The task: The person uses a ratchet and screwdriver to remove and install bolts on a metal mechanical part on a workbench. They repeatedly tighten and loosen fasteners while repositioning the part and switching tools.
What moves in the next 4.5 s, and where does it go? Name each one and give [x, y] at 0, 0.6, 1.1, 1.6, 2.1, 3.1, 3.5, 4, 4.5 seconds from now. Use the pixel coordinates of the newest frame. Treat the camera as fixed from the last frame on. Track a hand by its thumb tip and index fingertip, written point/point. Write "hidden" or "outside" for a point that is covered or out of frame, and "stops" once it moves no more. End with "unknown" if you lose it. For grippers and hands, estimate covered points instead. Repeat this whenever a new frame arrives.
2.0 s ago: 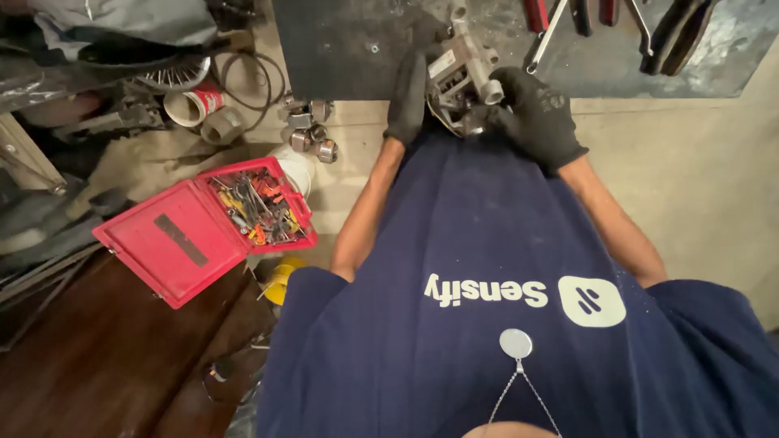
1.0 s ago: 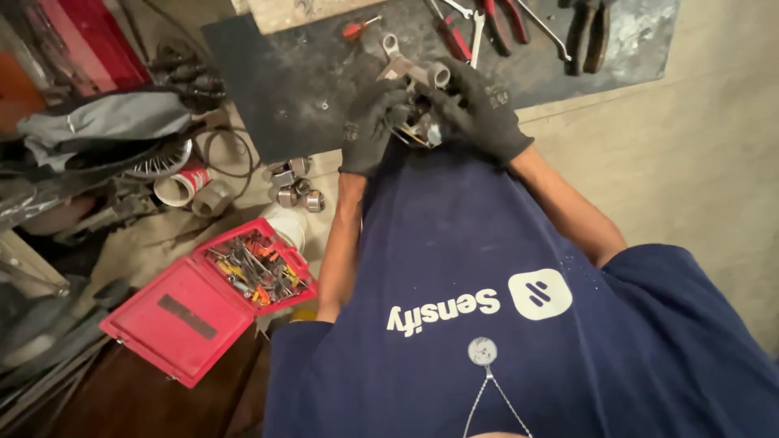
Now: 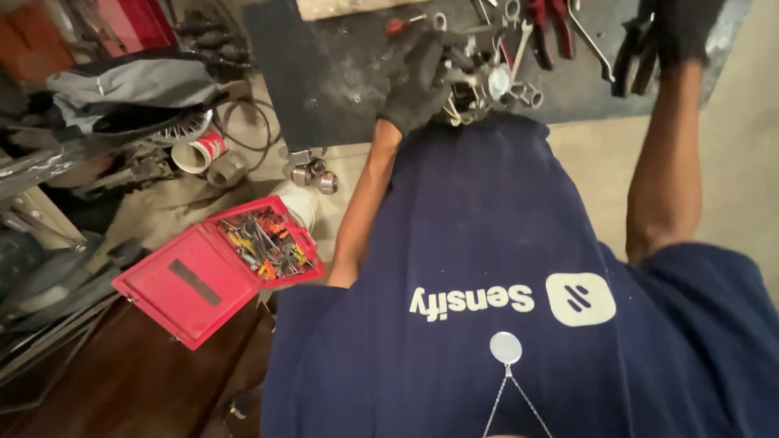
metal motor assembly: [477, 80] [463, 88] [460, 96] [447, 94] [441, 95] [446, 84] [446, 84] [454, 87] [458, 86]
ratchet with socket extension: hidden [505, 100] [504, 101] [482, 127] [473, 115] [487, 94] [487, 86] [492, 89] [497, 86]
left hand: [437, 81]/[461, 42] [443, 79]/[449, 67] [442, 95]/[440, 72] [437, 102]/[438, 86] [428, 100]/[434, 86] [453, 112]/[473, 80] [472, 94]/[477, 74] [471, 99]/[476, 84] [473, 105]/[486, 77]

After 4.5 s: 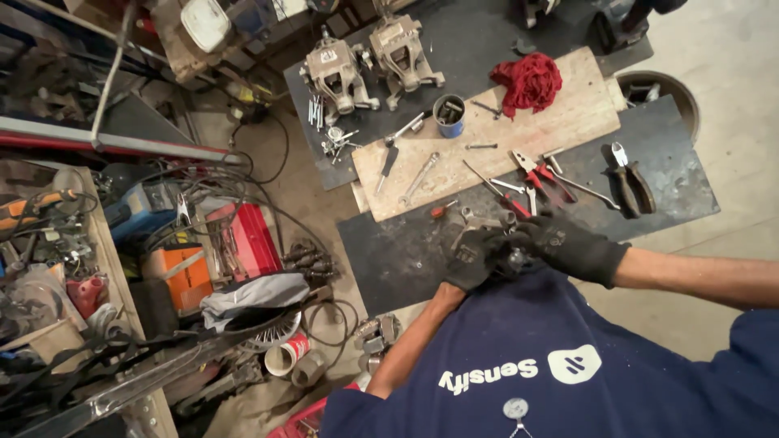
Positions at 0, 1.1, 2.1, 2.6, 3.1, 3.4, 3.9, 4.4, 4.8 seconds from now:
left hand: [513, 254]/[515, 234] [514, 249]/[514, 238] [504, 247]/[504, 237] [510, 252]/[507, 238] [504, 247]/[501, 243] [506, 248]/[510, 237] [505, 246]/[509, 234] stops
right hand: [527, 243]/[507, 233] [519, 256]/[505, 244] [525, 252]/[510, 229] [527, 257]/[516, 235] [524, 247]/[518, 223] [519, 247]/[510, 235] [527, 251]/[518, 233] [528, 251]/[519, 223] [529, 248]/[514, 222]

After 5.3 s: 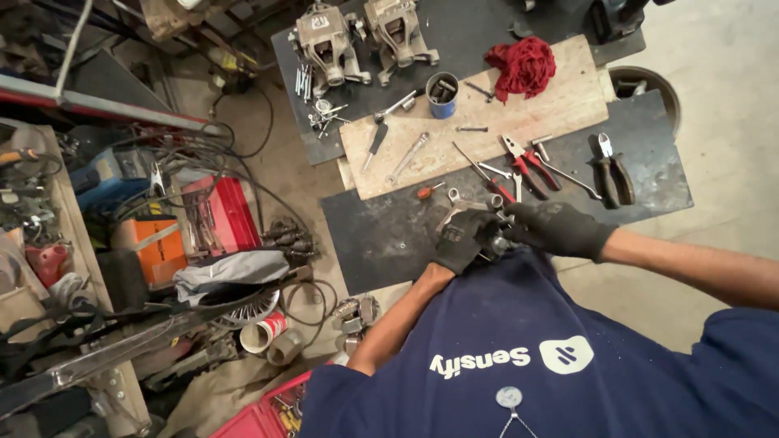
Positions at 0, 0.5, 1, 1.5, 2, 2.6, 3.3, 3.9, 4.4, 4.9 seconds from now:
metal motor assembly: [486, 225] [486, 233] [475, 231] [472, 231] [479, 228] [477, 231] [472, 235] [470, 230] [473, 224] [473, 223]
ratchet with socket extension: [508, 219] [506, 229] [504, 240] [495, 244] [492, 234] [511, 225] [489, 243] [494, 249] [506, 241] [505, 233]
left hand: [499, 231]/[493, 222] [478, 225]/[481, 216] [447, 241]/[464, 219] [449, 239]/[465, 219] [460, 228]/[468, 210] [458, 228]/[465, 215] [451, 239]/[465, 225] [490, 251]/[499, 242] [491, 240]/[497, 237] [487, 246]/[493, 235]
right hand: [510, 239]/[501, 216] [513, 247]/[494, 218] [513, 250]/[502, 236] [509, 256]/[490, 235] [498, 246]/[489, 230] [505, 239]/[496, 236] [511, 260]/[481, 252] [495, 261]/[495, 256] [509, 259]/[506, 240] [514, 250]/[492, 234]

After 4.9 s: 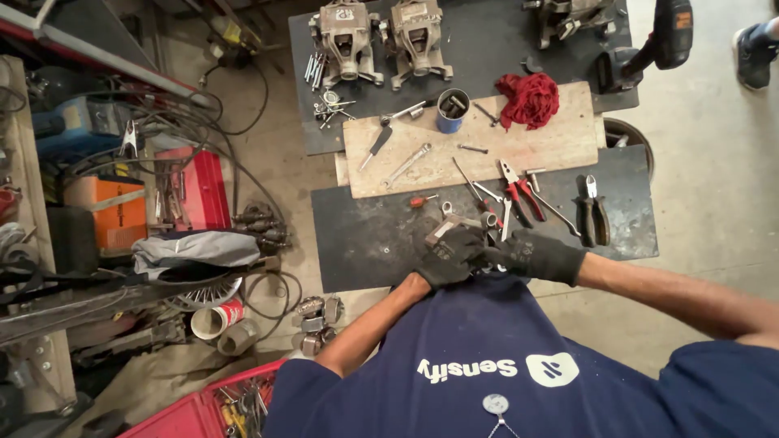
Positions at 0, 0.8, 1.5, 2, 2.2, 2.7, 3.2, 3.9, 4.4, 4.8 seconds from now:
ratchet with socket extension: [497, 252] [511, 232] [504, 246] [502, 244] [506, 231] [498, 240] [490, 248] [476, 245] [486, 251] [489, 247]
left hand: [478, 262]/[485, 252] [483, 255]/[486, 242] [480, 246]/[486, 239] [475, 248]/[483, 240] [472, 248]/[484, 239] [470, 247]/[481, 242] [453, 231]/[460, 226] [447, 226]/[458, 224] [447, 229]/[458, 225] [447, 237]/[459, 227]
right hand: [502, 270]/[484, 251] [499, 255]/[491, 238] [498, 262]/[496, 242] [499, 270]/[497, 247] [501, 272]/[496, 244] [500, 264]/[494, 241] [513, 248]/[508, 251] [505, 244]/[492, 249] [495, 261]/[490, 242] [500, 252]/[485, 241]

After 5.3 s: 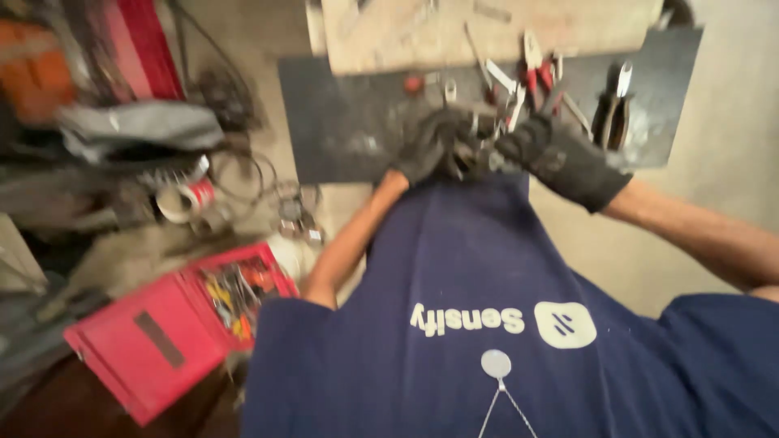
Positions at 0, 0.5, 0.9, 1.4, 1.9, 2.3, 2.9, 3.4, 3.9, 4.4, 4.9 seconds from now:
ratchet with socket extension: [517, 134] [512, 139] [505, 142] [519, 143] [550, 147] [530, 151] [518, 165] [515, 169] [516, 171] [514, 160] [518, 150]
left hand: [452, 129]/[454, 113] [463, 126]/[469, 117] [463, 117]/[466, 110] [468, 118]/[471, 111] [466, 127]/[470, 117] [448, 130]/[460, 122] [451, 133]/[462, 128] [453, 130]/[465, 129] [453, 129]/[464, 129] [459, 136]/[466, 128] [495, 144]/[493, 139]
right hand: [516, 130]/[518, 142] [504, 167]/[499, 148] [510, 168]/[506, 136] [521, 159]/[511, 143] [536, 157]/[543, 137] [522, 168]/[524, 145] [513, 179]/[514, 154] [507, 180]/[509, 158] [507, 181]/[506, 161] [512, 171]/[508, 154] [508, 159]/[512, 146]

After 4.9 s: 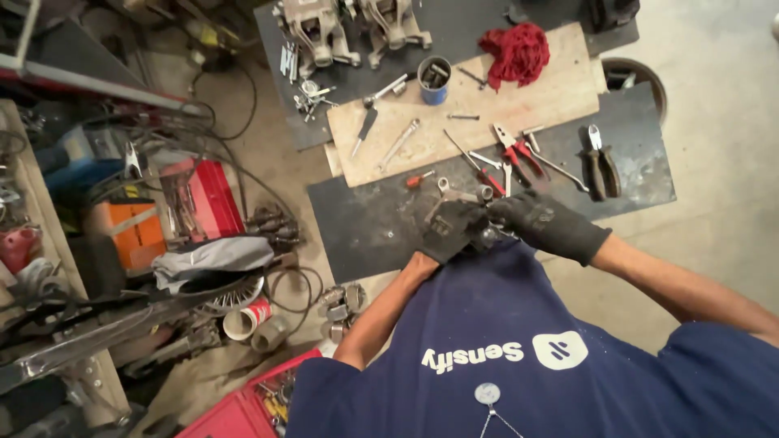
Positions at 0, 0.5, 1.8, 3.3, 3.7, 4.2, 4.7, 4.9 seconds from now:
ratchet with socket extension: [502, 217] [502, 195] [507, 199] [508, 203] [499, 201] [497, 200] [497, 201] [500, 190]
left hand: [487, 216]/[485, 213] [493, 210]/[491, 203] [480, 202]/[483, 200] [484, 197]/[481, 191] [487, 218]/[481, 214] [488, 205]/[483, 198] [494, 210]/[487, 202] [492, 201]/[488, 197]
right hand: [496, 226]/[497, 214] [497, 214]/[477, 208] [500, 218]/[499, 204] [504, 212]/[502, 194] [499, 212]/[499, 197] [494, 217]/[503, 207] [499, 217]/[492, 195] [501, 206]/[498, 191]

